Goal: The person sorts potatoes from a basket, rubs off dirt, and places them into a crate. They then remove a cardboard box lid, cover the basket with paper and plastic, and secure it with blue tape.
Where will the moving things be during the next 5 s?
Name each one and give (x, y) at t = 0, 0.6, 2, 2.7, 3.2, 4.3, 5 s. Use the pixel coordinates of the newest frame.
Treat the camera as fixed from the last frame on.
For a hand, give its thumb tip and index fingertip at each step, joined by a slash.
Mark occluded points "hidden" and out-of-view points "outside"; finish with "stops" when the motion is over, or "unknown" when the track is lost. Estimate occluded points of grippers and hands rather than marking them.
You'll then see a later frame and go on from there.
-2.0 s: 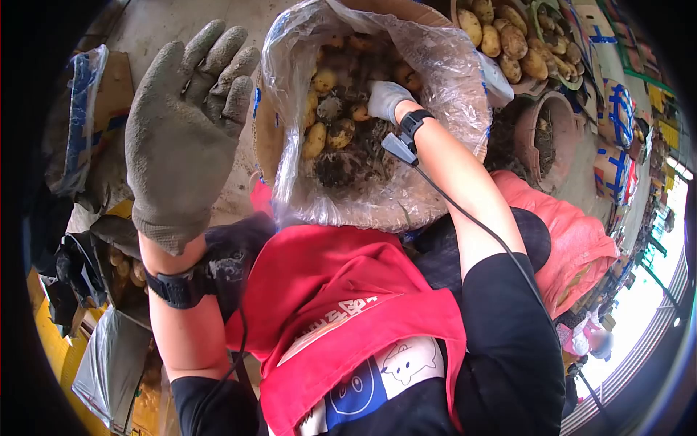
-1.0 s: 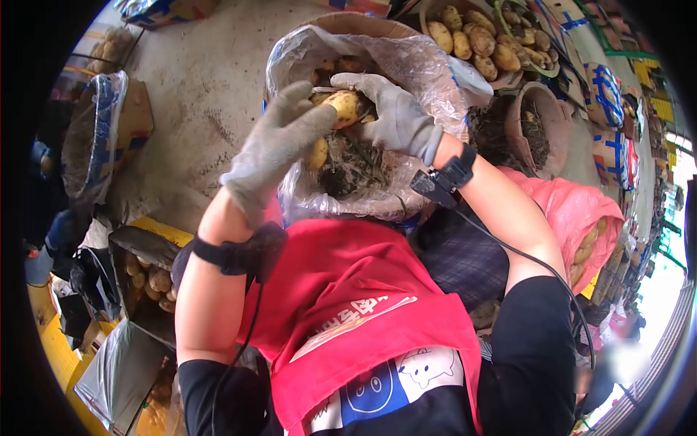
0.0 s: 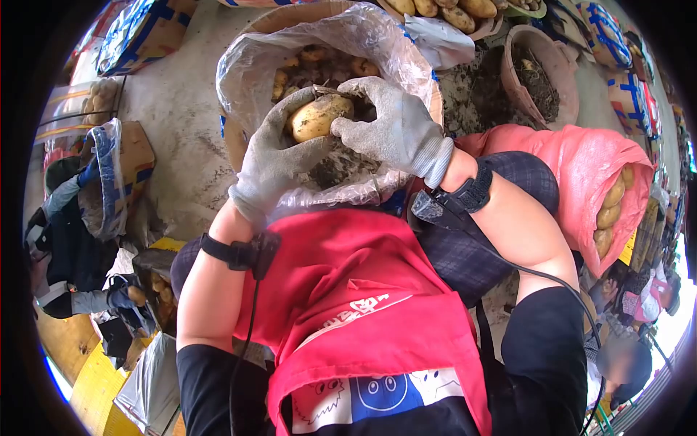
large muddy yellow potato: (321, 117) (311, 119) (343, 139) (177, 320) outside hidden hidden
oval yellow potato: (287, 124) (287, 124) (287, 124) (287, 124) (287, 124) (287, 124) (301, 112)
left hand: (331, 145)/(315, 95) (322, 144)/(303, 93) (349, 167)/(337, 110) (154, 342)/(158, 260) outside (286, 103)/(289, 92) (292, 118)/(293, 111)
right hand: (343, 120)/(349, 90) (337, 119)/(340, 77) (367, 69)/(364, 52) (330, 181)/(330, 167) (365, 231)/(347, 207) (379, 100)/(384, 78) (393, 80)/(397, 65)

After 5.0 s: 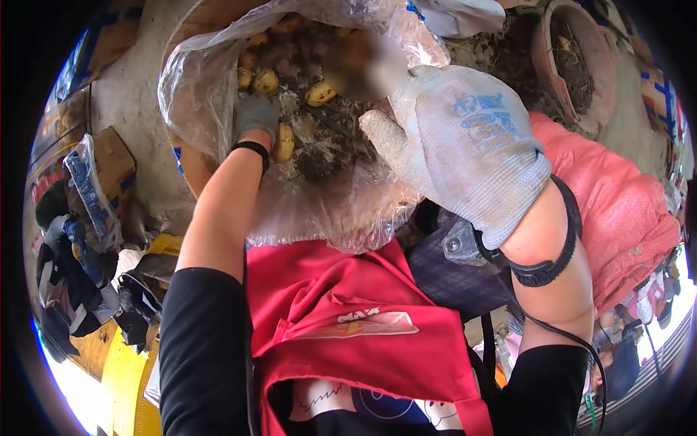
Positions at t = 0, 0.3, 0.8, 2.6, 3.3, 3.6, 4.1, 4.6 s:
oval yellow potato: (269, 122) (275, 116) (236, 266) hidden hidden hidden hidden hidden
long yellow potato: (283, 142) (283, 142) (283, 142) (283, 142) (290, 139) (294, 137) (247, 318) (238, 281)
left hand: (267, 110)/(268, 98) (277, 137)/(275, 94) (266, 305)/(226, 217) (186, 331)/(173, 327) (294, 136)/(282, 128) (304, 133)/(294, 130) (281, 294)/(245, 227) (189, 269)/(236, 217)
right hand: (382, 118)/(391, 80) (377, 135)/(392, 94) (278, 252)/(288, 150) (346, 243)/(321, 197) (382, 157)/(390, 113) (394, 152)/(404, 109) (285, 336)/(267, 271) (274, 226)/(260, 175)

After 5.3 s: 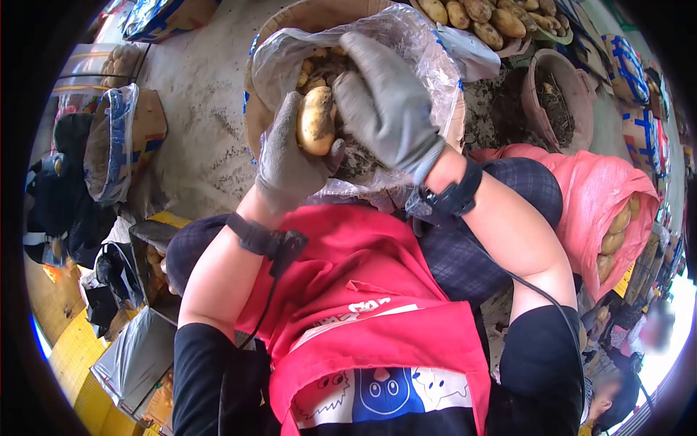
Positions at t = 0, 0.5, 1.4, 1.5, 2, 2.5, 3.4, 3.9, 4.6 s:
long yellow potato: (316, 120) (326, 139) (126, 281) (162, 295) hidden hidden hidden hidden hidden
plump round potato: (315, 87) (315, 87) (315, 87) (315, 87) (315, 87) (316, 97) (319, 125) (335, 124) (333, 121)
left hand: (294, 101)/(323, 92) (308, 114)/(354, 118) (125, 268)/(129, 249) (164, 285)/(163, 276) (205, 104)/(212, 78) (324, 85)/(322, 76) (351, 165)/(336, 95) (352, 158)/(334, 87) (354, 138)/(336, 84)
right hand: (343, 80)/(349, 40) (389, 75)/(382, 50) (382, 110)/(371, 101) (391, 114)/(384, 102) (404, 137)/(415, 128) (405, 109)/(412, 89) (372, 124)/(369, 88) (364, 104)/(355, 99) (350, 98)/(357, 84)

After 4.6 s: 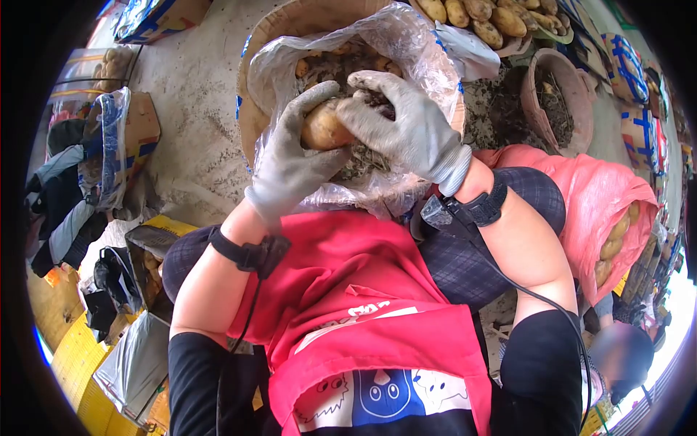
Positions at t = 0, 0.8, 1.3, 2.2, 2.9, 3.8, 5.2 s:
plump round potato: (329, 125) (313, 124) (163, 167) hidden (262, 179) hidden hidden
clear plastic basket liner: (355, 109) (355, 109) (355, 109) (355, 109) (355, 109) (354, 121) (370, 108)
left hand: (351, 150)/(331, 92) (309, 129)/(338, 107) (128, 196)/(166, 169) (348, 162)/(395, 150) (234, 223)/(305, 183) (207, 107)/(219, 92) (375, 89)/(381, 88)
right hand: (347, 110)/(355, 92) (376, 90)/(367, 73) (378, 122)/(360, 104) (385, 191)/(365, 137) (383, 109)/(369, 89) (410, 172)/(410, 170) (423, 131)/(422, 113)

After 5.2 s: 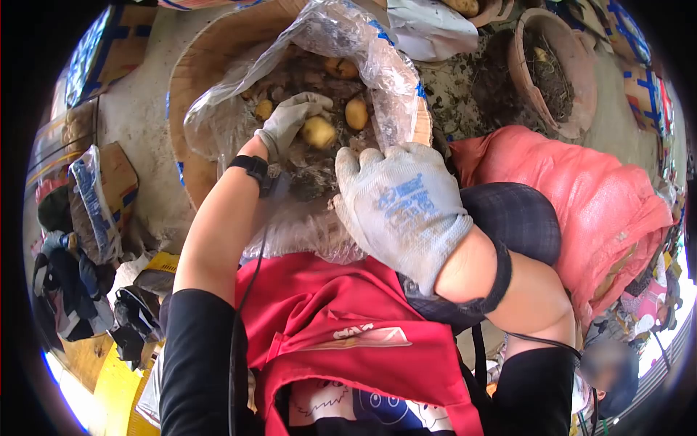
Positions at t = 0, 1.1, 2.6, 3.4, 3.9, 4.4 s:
long dirt-spotted potato: (318, 132) (286, 174) (232, 294) (223, 257) (286, 258) (263, 232)
smooth golden potato: (356, 113) (326, 127) (212, 230) (123, 236) (186, 342) hidden
clear plastic basket liner: (318, 133) (312, 136) (305, 146) stops
left hand: (320, 108)/(328, 101) (318, 136)/(330, 124) (197, 229)/(246, 222) (113, 249)/(141, 205) (168, 334)/(176, 323) (200, 167)/(210, 153)
right hand: (359, 192)/(359, 161) (360, 211)/(362, 182) (247, 213)/(249, 167) (241, 226)/(224, 235) (290, 240)/(280, 191) (288, 248)/(293, 174)

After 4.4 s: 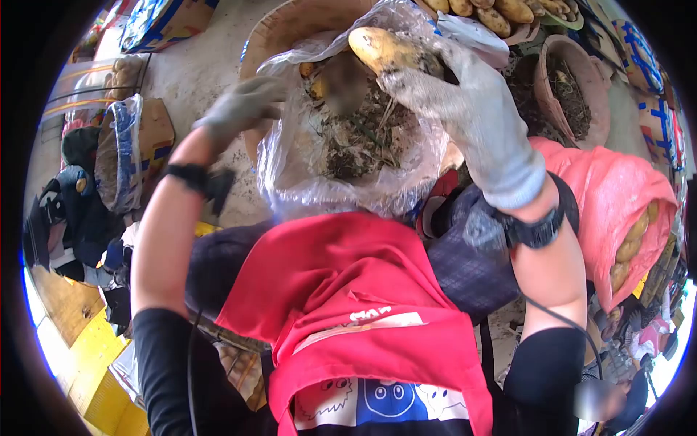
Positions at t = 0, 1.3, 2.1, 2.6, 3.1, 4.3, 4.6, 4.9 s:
long dirt-spotted potato: (390, 54) (410, 17) hidden hidden hidden hidden hidden hidden
bunch of three small potatoes: hidden (318, 76) (169, 282) (157, 399) (134, 435) hidden hidden hidden
clear plastic basket liner: (354, 118) (354, 118) (361, 123) (342, 124) (335, 138) (344, 104) (311, 84) (313, 95)
left hand: (274, 92)/(280, 91) (316, 59)/(322, 58) (123, 302)/(139, 238) (152, 412)/(136, 388) (126, 425)/(113, 403) (128, 115)/(150, 89) (135, 104)/(157, 80) (138, 100)/(156, 76)
right hand: (391, 89)/(399, 55) (410, 34)/(419, 14) (392, 149)/(370, 139) (366, 163)/(374, 147) (327, 149)/(333, 133) (278, 26)/(284, 17) outside outside

